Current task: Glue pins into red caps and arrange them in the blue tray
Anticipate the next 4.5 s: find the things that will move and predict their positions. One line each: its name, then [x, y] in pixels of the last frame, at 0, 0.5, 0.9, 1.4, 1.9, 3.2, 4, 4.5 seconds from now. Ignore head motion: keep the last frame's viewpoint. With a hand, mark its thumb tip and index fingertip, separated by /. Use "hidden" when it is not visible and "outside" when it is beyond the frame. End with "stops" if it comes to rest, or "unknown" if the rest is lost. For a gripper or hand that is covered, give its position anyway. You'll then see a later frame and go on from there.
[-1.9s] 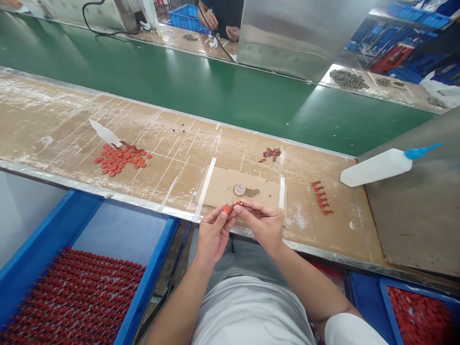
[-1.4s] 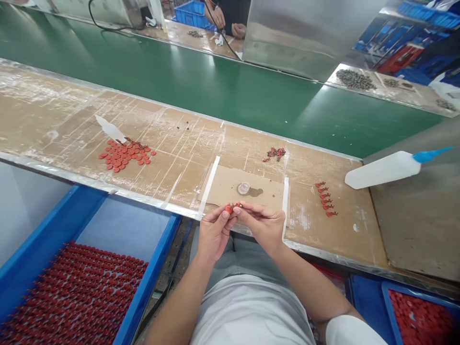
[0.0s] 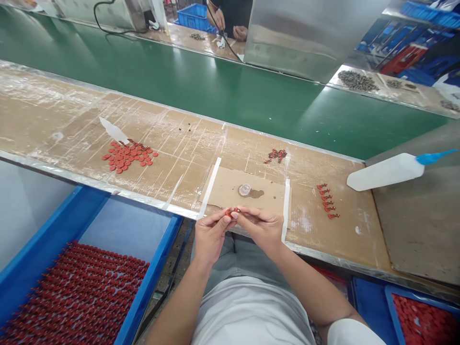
round red cap: [229, 213] [236, 217] [241, 217] [239, 214] [246, 211] [242, 236] [248, 234] [251, 239]
small red pin piece: [236, 210] [245, 215] [251, 216] [249, 210] [255, 207] [250, 224] [255, 222] [259, 227]
left hand: [229, 217]/[227, 210] [238, 223]/[235, 213] [244, 223]/[241, 213] [240, 217]/[237, 213] [247, 223]/[246, 212] [243, 238]/[235, 231] [248, 237]/[245, 232] [250, 240]/[248, 236]
right hand: [236, 218]/[238, 209] [243, 222]/[246, 215] [246, 223]/[252, 217] [244, 216]/[251, 209] [249, 209]/[254, 203] [245, 233]/[243, 216] [254, 234]/[254, 219] [253, 235]/[256, 226]

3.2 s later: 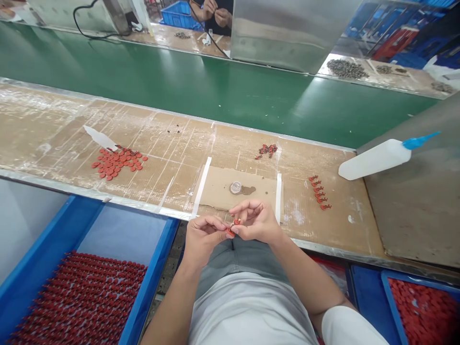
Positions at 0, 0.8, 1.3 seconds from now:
left hand: [231, 236]/[222, 229] [236, 234]/[232, 229] [237, 237]/[234, 234]
right hand: [232, 230]/[230, 213] [241, 230]/[240, 216] [240, 232]/[242, 223]

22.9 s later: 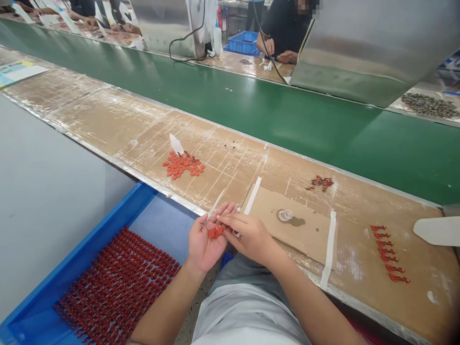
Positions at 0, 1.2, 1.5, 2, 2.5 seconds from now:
handful of red caps: [215, 232] [237, 237] [210, 233] [191, 233] [186, 234]
left hand: [210, 213]/[226, 202] [232, 217]/[253, 209] [203, 217]/[220, 204] [182, 218]/[199, 203] [176, 219]/[195, 204]
right hand: [228, 231]/[217, 222] [268, 236]/[272, 229] [242, 207]/[238, 207] [212, 186]/[211, 185] [214, 183]/[205, 171]

